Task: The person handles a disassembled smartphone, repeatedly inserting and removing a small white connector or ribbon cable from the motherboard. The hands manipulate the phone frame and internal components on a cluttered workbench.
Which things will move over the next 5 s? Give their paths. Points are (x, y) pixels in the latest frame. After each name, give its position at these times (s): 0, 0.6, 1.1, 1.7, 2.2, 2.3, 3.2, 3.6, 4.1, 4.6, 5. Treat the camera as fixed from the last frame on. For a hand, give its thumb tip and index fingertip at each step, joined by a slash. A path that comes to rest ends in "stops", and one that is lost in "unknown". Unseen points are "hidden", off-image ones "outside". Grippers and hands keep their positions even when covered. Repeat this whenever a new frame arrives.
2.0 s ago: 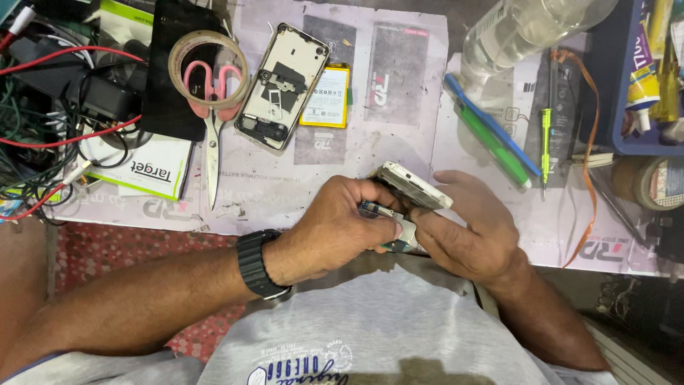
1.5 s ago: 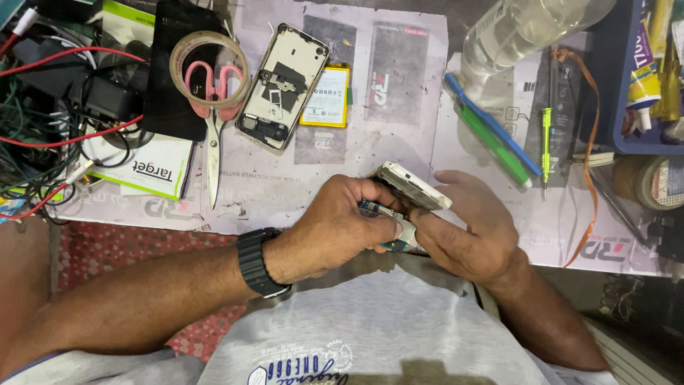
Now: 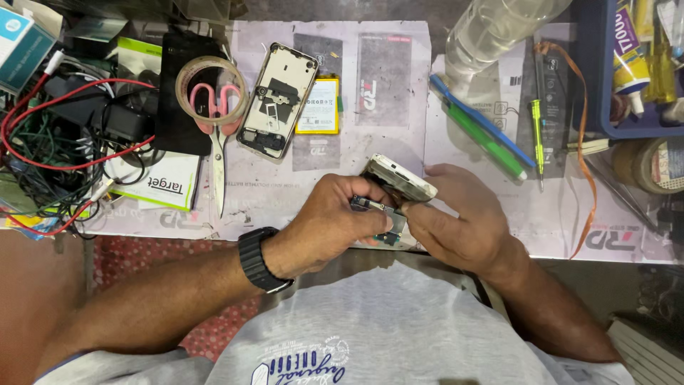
left hand: (389, 221)/(396, 211) (390, 219)/(396, 207) (389, 220)/(396, 206) (391, 212)/(396, 207) stops
right hand: (407, 212)/(411, 207) (406, 211)/(410, 203) (407, 212)/(406, 204) (406, 213)/(405, 206) (405, 210)/(419, 203) (404, 211)/(423, 202) (406, 218)/(411, 213) (407, 217)/(409, 213) (406, 214)/(416, 207) (408, 217)/(409, 209) (406, 214)/(431, 203)

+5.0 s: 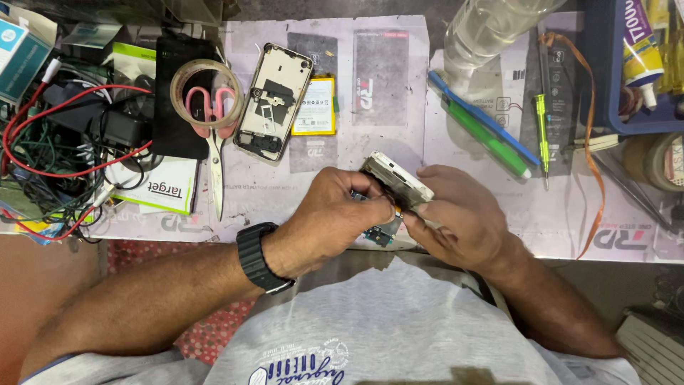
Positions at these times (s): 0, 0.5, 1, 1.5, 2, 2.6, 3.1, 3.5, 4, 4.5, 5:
right hand: (401, 215)/(424, 204) (405, 218)/(405, 211) (401, 218)/(400, 211) (397, 218)/(398, 210) (397, 222)/(394, 214) (397, 222)/(396, 215) (399, 223)/(395, 217) (400, 226)/(396, 220) (399, 226)/(395, 222) (398, 226)/(401, 215) (400, 223)/(400, 221)

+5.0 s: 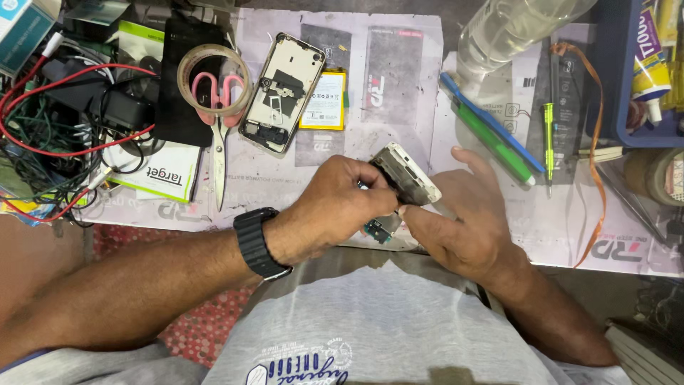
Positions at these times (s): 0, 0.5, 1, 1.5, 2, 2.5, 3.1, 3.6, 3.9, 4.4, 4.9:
green motherboard with metal shields: (379, 222) (381, 222) (380, 223) (381, 220) (382, 221) (383, 222) (383, 209) (397, 214) (396, 215) stops
left hand: (396, 200)/(390, 212) (396, 198)/(393, 209) (399, 205)/(391, 213) (395, 201)/(392, 212) (394, 200)/(394, 211) (394, 200)/(392, 212) (361, 182)/(358, 200) (386, 208)/(388, 200) (392, 200)/(390, 192) (388, 212)/(414, 172) (383, 222)/(412, 184)
right hand: (408, 214)/(410, 213) (407, 215)/(410, 212) (405, 217)/(410, 208) (405, 213)/(409, 209) (404, 213)/(409, 211) (406, 213)/(409, 208) (411, 207)/(415, 197) (412, 207)/(415, 193) (413, 211)/(415, 195) (410, 210)/(415, 196) (407, 212)/(413, 184)

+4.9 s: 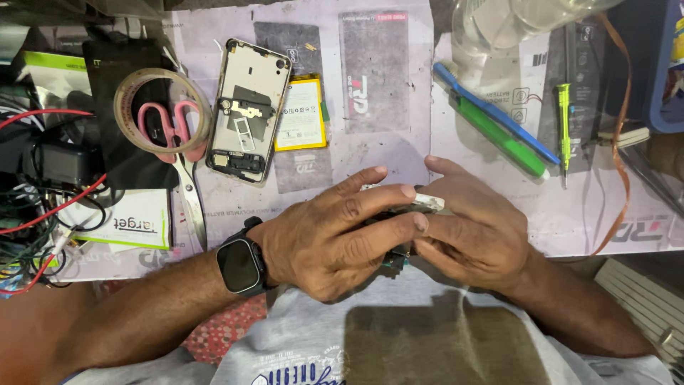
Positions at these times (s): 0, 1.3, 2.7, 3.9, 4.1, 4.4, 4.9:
white smartphone frame: (409, 206) (412, 210) (403, 221) (404, 227) stops
green motherboard with metal shields: (393, 256) (402, 260) (396, 272) (400, 279) stops
left hand: (382, 252)/(413, 225) (395, 255)/(416, 236) (388, 254)/(394, 251) (392, 258)/(405, 251) (398, 255)/(402, 255) (404, 254)/(399, 261) (404, 256)/(402, 263)
right hand: (409, 236)/(413, 212) (416, 237)/(419, 223) (409, 259)/(407, 238) (408, 261)/(414, 249) (403, 259)/(411, 247) (401, 265)/(407, 249) (403, 266)/(407, 250)

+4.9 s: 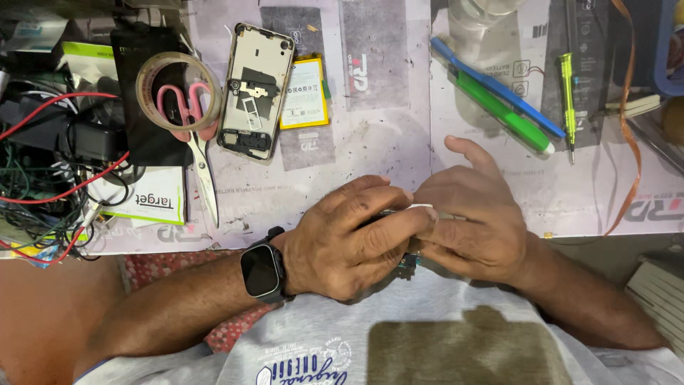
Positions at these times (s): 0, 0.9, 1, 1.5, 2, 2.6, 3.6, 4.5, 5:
white smartphone frame: (409, 207) (423, 213) (422, 213) (421, 212) (420, 211) (424, 210) (422, 215) stops
left hand: (404, 234)/(402, 240) (387, 234)/(380, 233) (388, 236)/(384, 231) (392, 245)/(401, 225) (394, 238)/(405, 219) (404, 237)/(420, 207) (397, 235)/(412, 213) (398, 234)/(399, 229) (396, 243)/(410, 219)

